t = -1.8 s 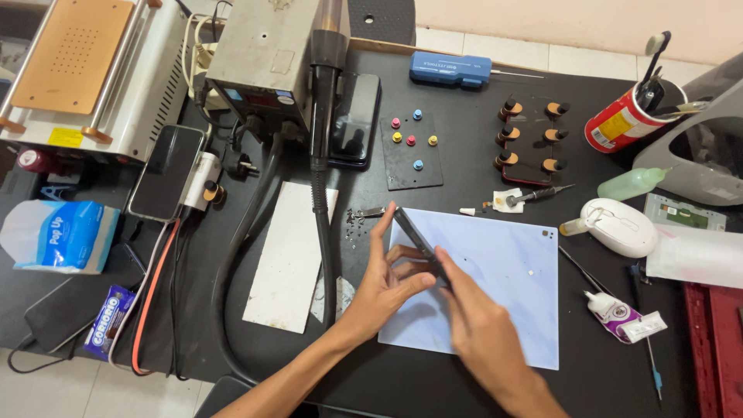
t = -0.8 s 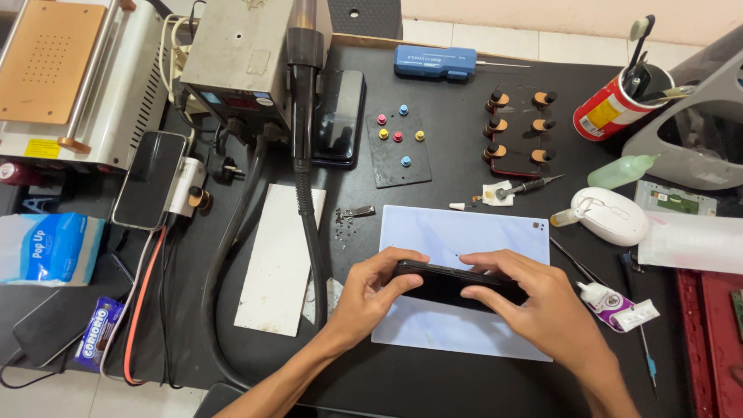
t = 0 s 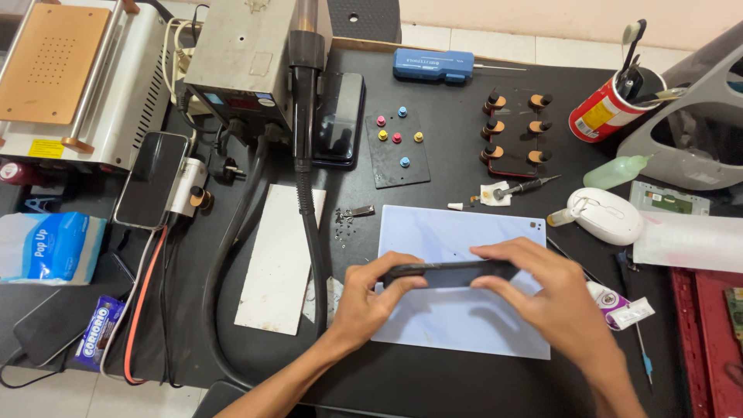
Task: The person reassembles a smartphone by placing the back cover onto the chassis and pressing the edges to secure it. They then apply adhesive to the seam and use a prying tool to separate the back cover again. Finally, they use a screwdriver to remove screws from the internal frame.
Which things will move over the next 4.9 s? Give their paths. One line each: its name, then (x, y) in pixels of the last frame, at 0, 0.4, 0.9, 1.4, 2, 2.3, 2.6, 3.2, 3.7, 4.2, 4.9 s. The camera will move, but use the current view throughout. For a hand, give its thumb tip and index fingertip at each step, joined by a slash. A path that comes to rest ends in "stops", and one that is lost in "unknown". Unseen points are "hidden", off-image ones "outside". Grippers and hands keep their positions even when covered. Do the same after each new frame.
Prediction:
black smartphone: (449, 274) (445, 268) (463, 281) (445, 309) (445, 315) (449, 283) (447, 285) (446, 282) (447, 271) (455, 252) (471, 254)
left hand: (420, 283)/(420, 268) (411, 276)/(410, 265) (434, 307)/(426, 290) (446, 327)/(455, 312) (430, 320)/(440, 302) (427, 291)/(428, 279) (427, 293)/(428, 275) (421, 293)/(429, 261) (410, 280)/(418, 264) (441, 272)/(437, 242) (456, 261)/(446, 252)
right hand: (479, 287)/(479, 253) (499, 269)/(494, 249) (502, 265)/(498, 243) (461, 322)/(466, 303) (437, 324)/(449, 295) (455, 298)/(457, 271) (453, 303)/(451, 277) (451, 294)/(451, 276) (475, 283)/(475, 251) (495, 261)/(490, 245) (488, 268)/(488, 243)

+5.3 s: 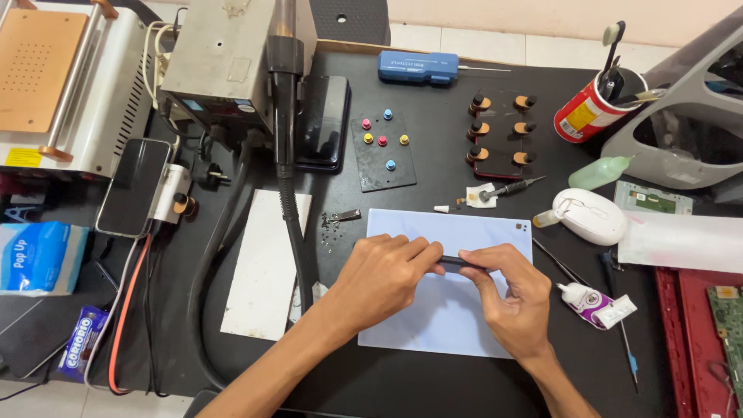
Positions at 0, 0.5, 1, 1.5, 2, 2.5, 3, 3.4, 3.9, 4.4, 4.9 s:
black smartphone: (450, 264) (451, 253) (474, 278) (468, 277) (443, 250) (424, 227) (415, 223) (414, 231) (459, 273) (465, 277) (425, 169)
left hand: (435, 267)/(428, 262) (434, 257)/(434, 241) (450, 298)/(461, 276) (453, 289)/(468, 274) (431, 251)/(438, 239) (398, 220)/(406, 212) (427, 252)/(415, 202) (424, 250)/(409, 198) (452, 292)/(460, 267) (454, 287)/(461, 264) (430, 177)/(429, 160)
right hand: (466, 268)/(465, 254) (474, 277)/(489, 234) (494, 289)/(504, 275) (484, 307)/(504, 272) (454, 283)/(471, 233) (459, 279)/(466, 270) (441, 280)/(443, 269) (478, 270)/(482, 246) (487, 257)/(491, 219) (501, 253)/(506, 219) (616, 231)/(606, 215)

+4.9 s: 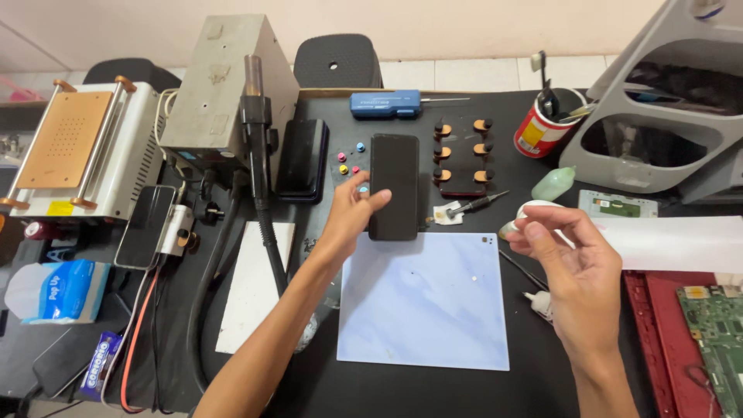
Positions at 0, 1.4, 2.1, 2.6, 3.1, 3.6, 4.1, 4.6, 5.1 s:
black smartphone: (394, 187) (411, 155) (413, 149) (400, 152) stops
dark purple Oppo smartphone: (301, 157) (301, 157) (301, 157) (301, 157) (308, 140) (312, 145) (366, 266) (385, 265) (384, 272)
left hand: (389, 194)/(390, 179) (411, 148)/(396, 145) (425, 161)/(395, 135) (344, 254)/(346, 268) (333, 291)/(342, 292) (325, 284)/(334, 286) (358, 283)/(374, 249) (387, 255)/(413, 266) (391, 264)/(408, 272)
right hand: (533, 229)/(528, 215) (450, 260)/(450, 241) (427, 269)/(427, 253) (388, 215)/(393, 220) (301, 165)/(326, 130) (329, 158)/(334, 150) (396, 318)/(373, 300) (385, 335)/(385, 306) (528, 298)/(541, 284)

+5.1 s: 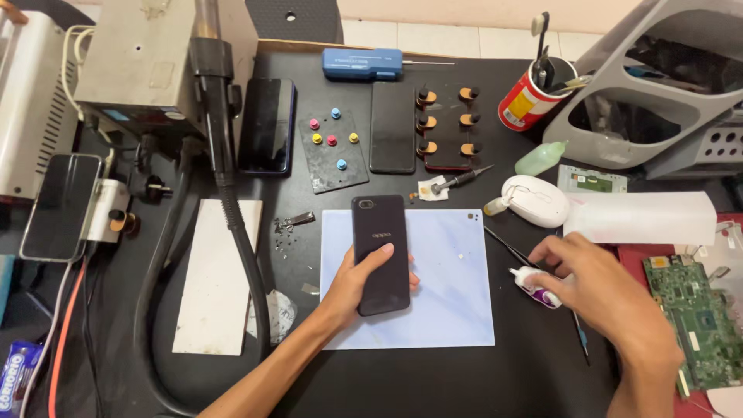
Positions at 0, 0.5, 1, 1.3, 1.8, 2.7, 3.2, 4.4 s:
dark purple Oppo smartphone: (381, 254) (413, 305) (382, 312) (337, 291) (335, 295) (329, 312) (321, 316) (324, 316)
white and purple glue tube: (540, 287) (522, 292) (423, 287) (378, 274) (378, 277) (381, 302) (379, 313) (379, 310)
small white glue cap: (398, 201) (398, 201) (398, 201) (398, 201) (399, 207) (440, 277) (438, 293) (430, 293)
left hand: (390, 247)/(404, 253) (425, 308)/(439, 297) (383, 313)/(412, 292) (334, 293)/(365, 276) (328, 301)/(370, 273) (323, 344)/(358, 332) (310, 351)/(348, 345) (313, 347)/(347, 337)
right hand: (526, 276)/(538, 262) (505, 293)/(517, 264) (429, 288)/(417, 267) (398, 231)/(396, 209) (398, 211)/(394, 201) (441, 274)/(439, 272) (439, 291)/(442, 288) (431, 302)/(429, 287)

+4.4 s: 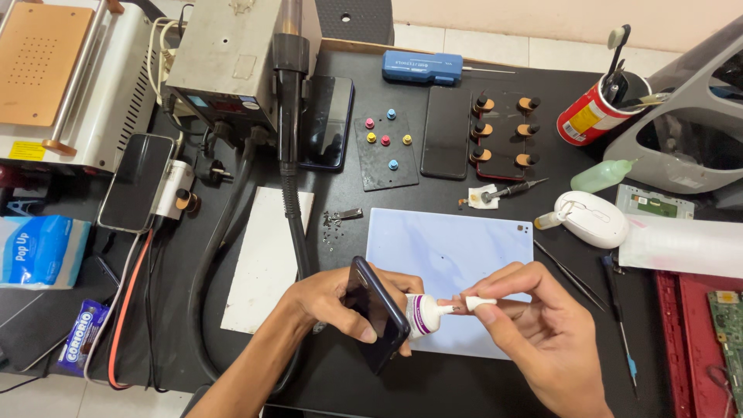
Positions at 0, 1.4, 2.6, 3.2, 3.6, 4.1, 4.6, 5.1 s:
dark purple Oppo smartphone: (376, 313) (386, 304) (392, 306) (392, 304) (390, 300) (393, 301) (395, 306) (405, 300)
white and purple glue tube: (421, 315) (432, 301) hidden hidden hidden (440, 296) (438, 308) (453, 281)
small white glue cap: (479, 303) (465, 297) (457, 296) (450, 296) (448, 288) (454, 282) (447, 301) (468, 273)
left hand: (361, 343)/(394, 337) (384, 326)/(422, 290) (390, 327)/(417, 294) (391, 325)/(416, 294) (390, 320)/(416, 291) (394, 313)/(428, 286) (396, 317)/(427, 287) (411, 315)/(433, 293)
right hand: (483, 312)/(482, 297) (471, 296)/(464, 292) (461, 297)/(458, 289) (454, 298)/(453, 290) (443, 293)/(439, 285) (455, 291)/(459, 282) (455, 305)/(461, 299) (458, 284)/(461, 297)

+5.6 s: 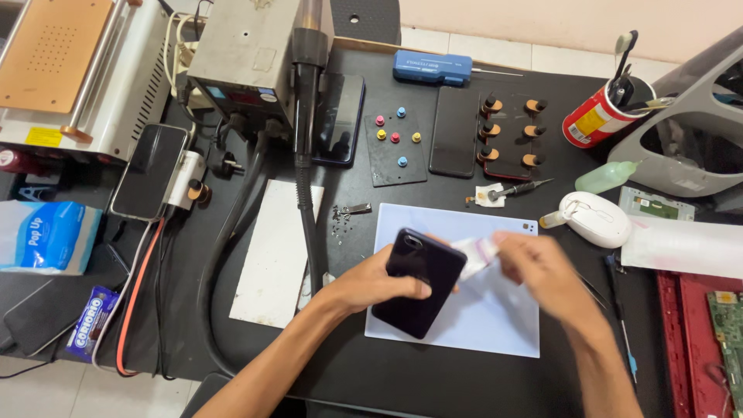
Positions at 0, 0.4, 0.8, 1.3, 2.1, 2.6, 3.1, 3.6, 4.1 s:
dark purple Oppo smartphone: (418, 283) (409, 255) (404, 259) (403, 260) (414, 259) (453, 268) (450, 265) (448, 267) (437, 261)
white and purple glue tube: (474, 254) (454, 162) (405, 126) stops
small white glue cap: (493, 246) (487, 178) (422, 156) stops
flat metal prying tool with black handle: hidden hidden hidden hidden hidden hidden (621, 89) (700, 55) (552, 237)
left hand: (424, 291)/(445, 263) (413, 246)/(436, 232) (407, 245)/(430, 231) (410, 248)/(428, 232) (421, 243)/(439, 234) (473, 260)/(483, 251) (466, 253)/(477, 247) (462, 253)/(478, 250) (443, 240)/(466, 238)
right hand: (501, 239)/(510, 271) (493, 178)/(489, 194) (432, 155)/(438, 153) (437, 301)/(447, 270) (456, 299)/(461, 291) (648, 98)/(641, 92) (658, 89)/(627, 87) outside (568, 236)/(513, 242)

